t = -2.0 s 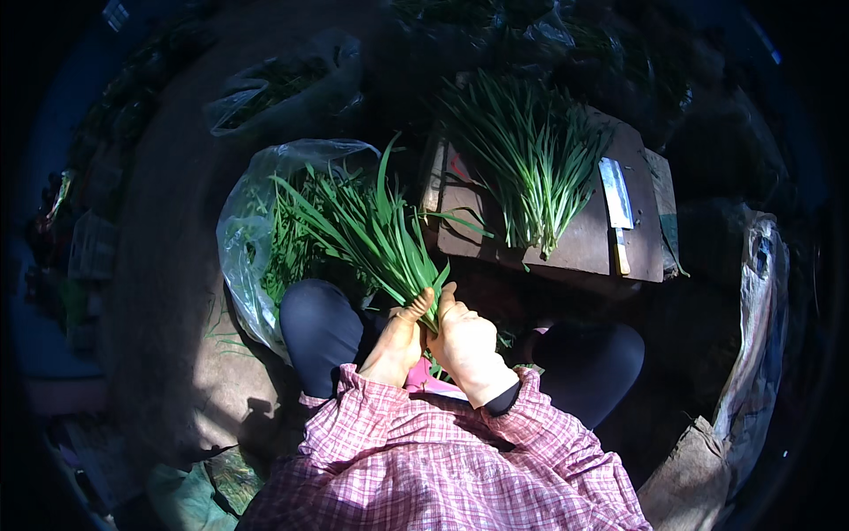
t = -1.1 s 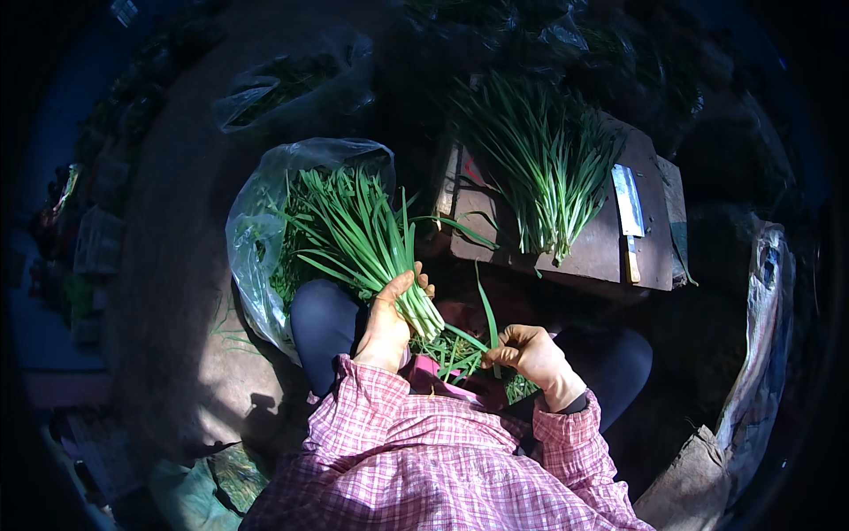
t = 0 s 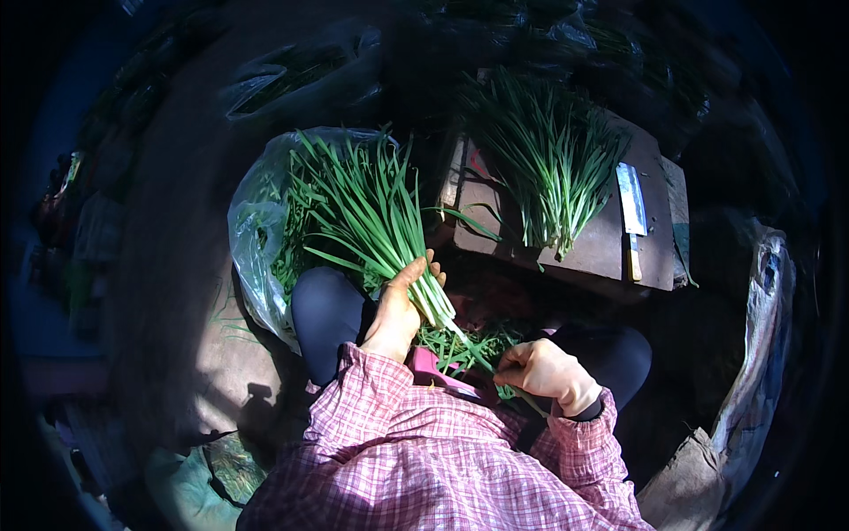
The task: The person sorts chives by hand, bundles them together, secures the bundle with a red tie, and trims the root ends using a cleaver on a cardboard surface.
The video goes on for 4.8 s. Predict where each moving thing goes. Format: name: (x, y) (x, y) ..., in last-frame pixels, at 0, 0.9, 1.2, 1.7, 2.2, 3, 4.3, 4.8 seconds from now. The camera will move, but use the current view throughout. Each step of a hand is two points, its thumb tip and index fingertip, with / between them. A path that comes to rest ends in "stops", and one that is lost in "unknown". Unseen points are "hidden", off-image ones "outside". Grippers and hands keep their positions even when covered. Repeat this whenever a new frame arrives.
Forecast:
handful of green chives: (379, 232) (418, 204) (458, 219) (446, 224) (448, 228) (370, 245) hidden hidden
left hand: (417, 259)/(423, 251) (457, 261)/(457, 257) (428, 250)/(432, 251) (404, 284)/(413, 274) (436, 285)/(433, 279) (403, 310)/(433, 274) (577, 196)/(577, 199) (572, 201)/(579, 202)
right hand: (507, 370)/(510, 360) (451, 286)/(448, 264) (449, 293)/(446, 284) (447, 297)/(446, 289) (461, 294)/(452, 291) (439, 345)/(453, 306) (585, 228)/(580, 225) (593, 203)/(591, 207)

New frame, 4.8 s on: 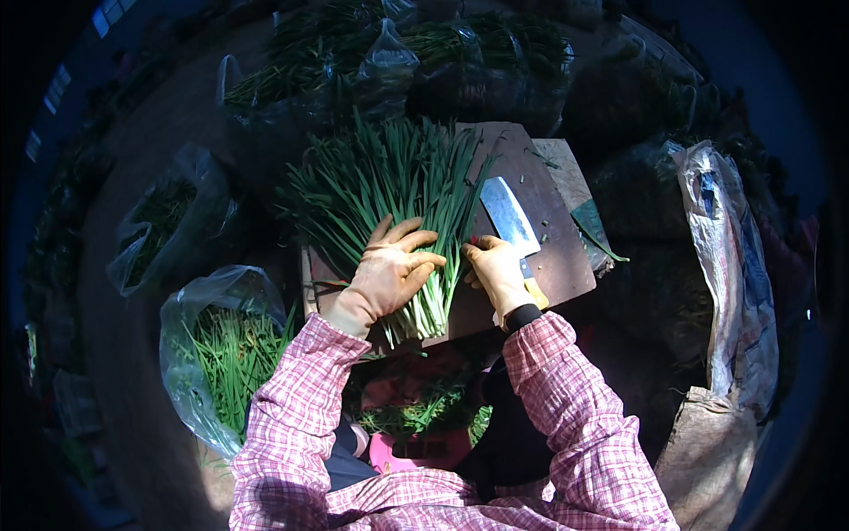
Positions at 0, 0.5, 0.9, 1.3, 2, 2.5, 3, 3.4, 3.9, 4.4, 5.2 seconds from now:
large bundle of green chives: (401, 212) (400, 212) (402, 212) (393, 225) (390, 220) (347, 262) (335, 273) (338, 273) (337, 278) (333, 272) (341, 270)
red tie strip: (472, 240) (463, 248) (464, 243) (462, 235) (381, 244) (390, 248) (400, 252) (408, 256) (407, 217) (409, 235) (407, 239)
left hand: (431, 269)/(442, 263) (439, 275)/(443, 270) (439, 273)/(444, 269) (335, 255)/(327, 232) (382, 262)/(382, 260) (426, 274)/(418, 267) (413, 280)/(411, 272) (406, 270)/(402, 257) (409, 296)/(406, 292) (409, 256)/(406, 253) (409, 244)/(400, 240)
right hand: (466, 246)/(468, 248) (464, 241)/(471, 229) (466, 243)/(462, 242) (459, 232)/(456, 228) (443, 220)/(439, 216) (413, 219)/(418, 219) (411, 240)/(405, 229) (416, 289)/(423, 216) (429, 293)/(427, 246) (432, 290)/(432, 249) (417, 208)/(430, 182)

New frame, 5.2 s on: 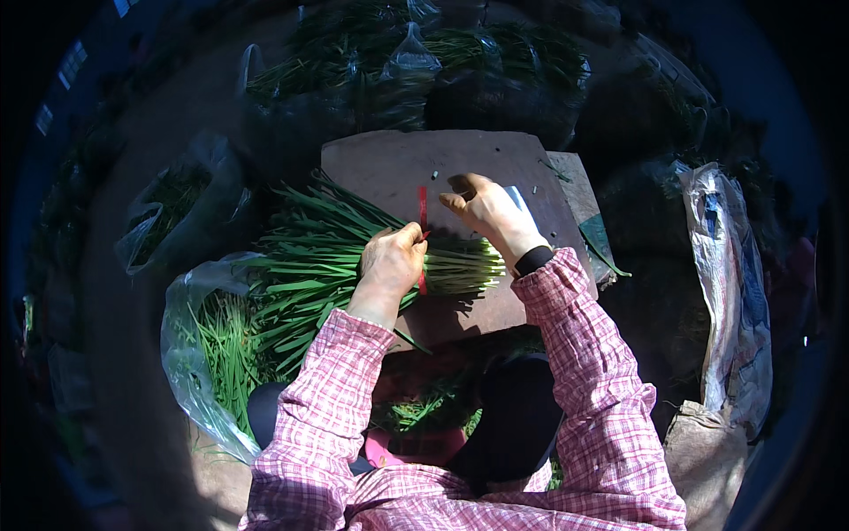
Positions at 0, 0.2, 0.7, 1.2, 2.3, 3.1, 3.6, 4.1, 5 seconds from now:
large bundle of green chives: (358, 263) (355, 257) (351, 264) (347, 260) (340, 258) (346, 268) (349, 268) (345, 265) (345, 258)
red tie strip: (423, 239) (431, 238) (425, 255) (419, 256) (420, 272) (424, 261) (426, 253) (418, 242) (422, 255)
left hand: (426, 243)/(418, 239) (430, 245)/(422, 242) (423, 242)/(419, 235) (419, 246)/(416, 244) (422, 243)/(417, 232) (426, 267)/(426, 262) (424, 265)/(420, 263) (424, 259)/(410, 217) (424, 268)/(429, 252)
right hand: (437, 209)/(450, 186) (426, 207)/(437, 201) (433, 239)/(439, 237) (425, 252)/(427, 246) (417, 259)/(425, 214) (427, 239)/(431, 238) (430, 241)/(432, 240) (438, 245)/(441, 235) (417, 235)/(422, 230)

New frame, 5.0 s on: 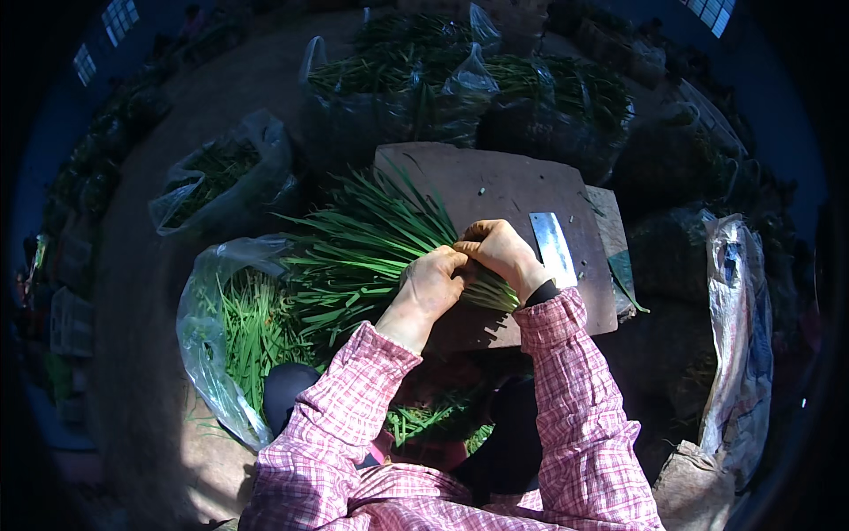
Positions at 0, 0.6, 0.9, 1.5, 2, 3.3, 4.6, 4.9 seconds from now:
large bundle of green chives: (387, 255) (391, 257) (393, 264) (394, 269) (369, 274) (377, 284) stops
cleaver with yellow handle: (556, 260) (554, 251) (556, 264) (570, 272) (554, 270) (502, 257) (545, 277) (545, 277)
red tie strip: (459, 264) (460, 272) (458, 266) (427, 302) hidden (429, 258) (435, 298) (437, 299)
left hand: (460, 276)/(468, 262) (460, 261)/(456, 231) (454, 301)/(461, 252) (466, 319)/(481, 278) (464, 301)/(477, 247) (466, 304)/(473, 271) (439, 324)/(447, 251) (440, 323)/(449, 252)
right hand: (459, 245)/(463, 241) (539, 275)/(546, 271) (564, 306)/(575, 281) (562, 320)/(562, 307) (545, 318)/(550, 303) (501, 303)/(506, 311) (500, 290)/(499, 296) (581, 280)/(575, 284)

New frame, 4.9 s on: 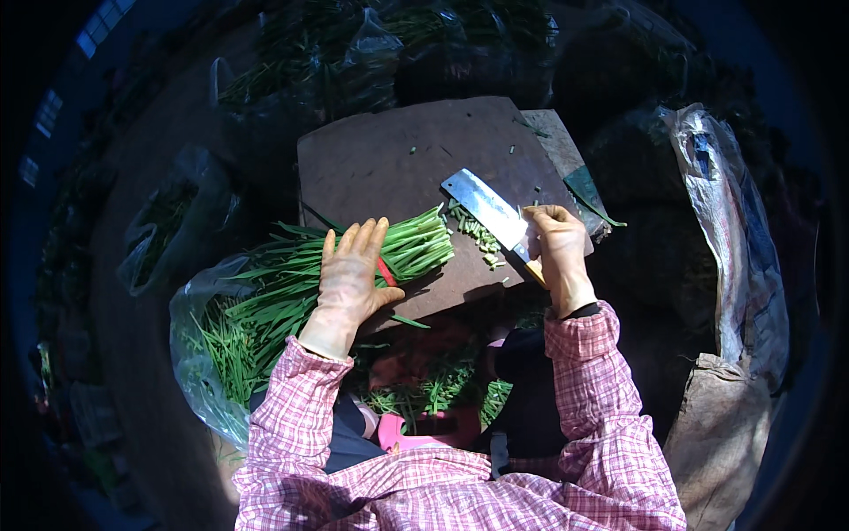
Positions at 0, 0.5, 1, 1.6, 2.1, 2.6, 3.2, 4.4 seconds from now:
large bundle of green chives: (318, 276) (325, 273) (326, 276) (328, 274) (332, 276) (372, 289) (480, 255) (564, 488)
red tie strip: (385, 271) hidden hidden hidden (379, 262) (397, 347) (503, 411) hidden
left hand: (397, 293)/(382, 220) (412, 286)/(402, 221) (415, 282)/(405, 224) (414, 280)/(407, 224) (421, 366)/(411, 330) (370, 338)/(395, 334) (490, 385)/(484, 361) (569, 415)/(587, 381)
right hand: (531, 208)/(526, 214) (433, 206)/(434, 210) (466, 176)/(460, 188) (485, 189)/(479, 193) (415, 274)/(396, 219) (411, 337)/(412, 326) (577, 359)/(541, 335) (563, 509)/(567, 503)

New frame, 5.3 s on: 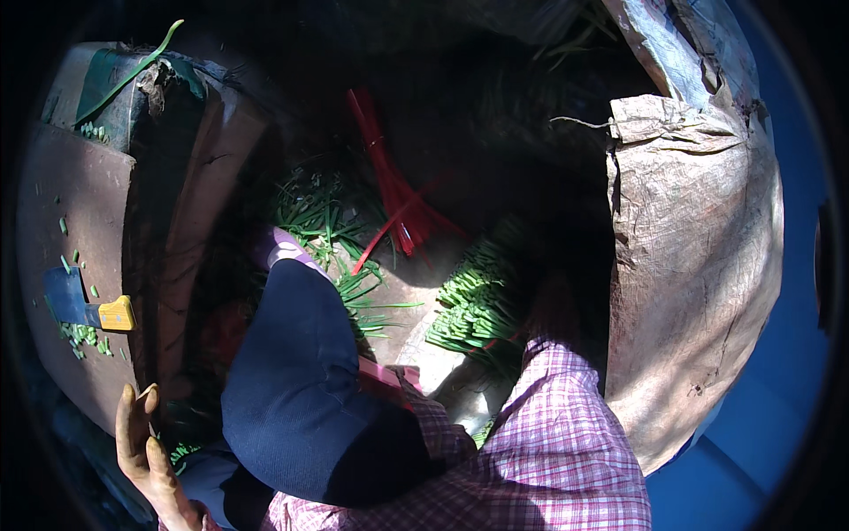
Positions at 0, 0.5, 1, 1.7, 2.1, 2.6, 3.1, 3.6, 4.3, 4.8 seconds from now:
cleaver with yellow handle: (80, 303) (80, 303) (80, 303) (80, 303) (64, 295) (84, 346) (147, 434) (101, 347) (65, 215) (65, 215)
red tie strip: (385, 231) (385, 231) (385, 231) (176, 248) (196, 444) (231, 470) (233, 466) (207, 452) (169, 358) (139, 314)
cut chive root ends: (82, 339) (82, 339) (82, 339) (82, 339) (82, 339) (169, 422) hidden hidden hidden hidden
left hand: (152, 436)/(127, 386) (162, 433)/(142, 390) (216, 463)/(188, 428) (103, 383)/(112, 354) (162, 517)/(156, 498) outside/(187, 518) (196, 526)/(191, 509) (185, 528)/(176, 514) (145, 489)/(135, 471) (119, 465)/(108, 449)
right hand: (560, 253)/(563, 247) (543, 222)/(547, 216) (422, 232)/(412, 211) (162, 386)/(158, 369) (118, 292)/(80, 273) (112, 343)/(104, 315) (151, 413)/(139, 403) (134, 337)/(108, 325) (67, 375)/(66, 348) (28, 300)/(33, 284)

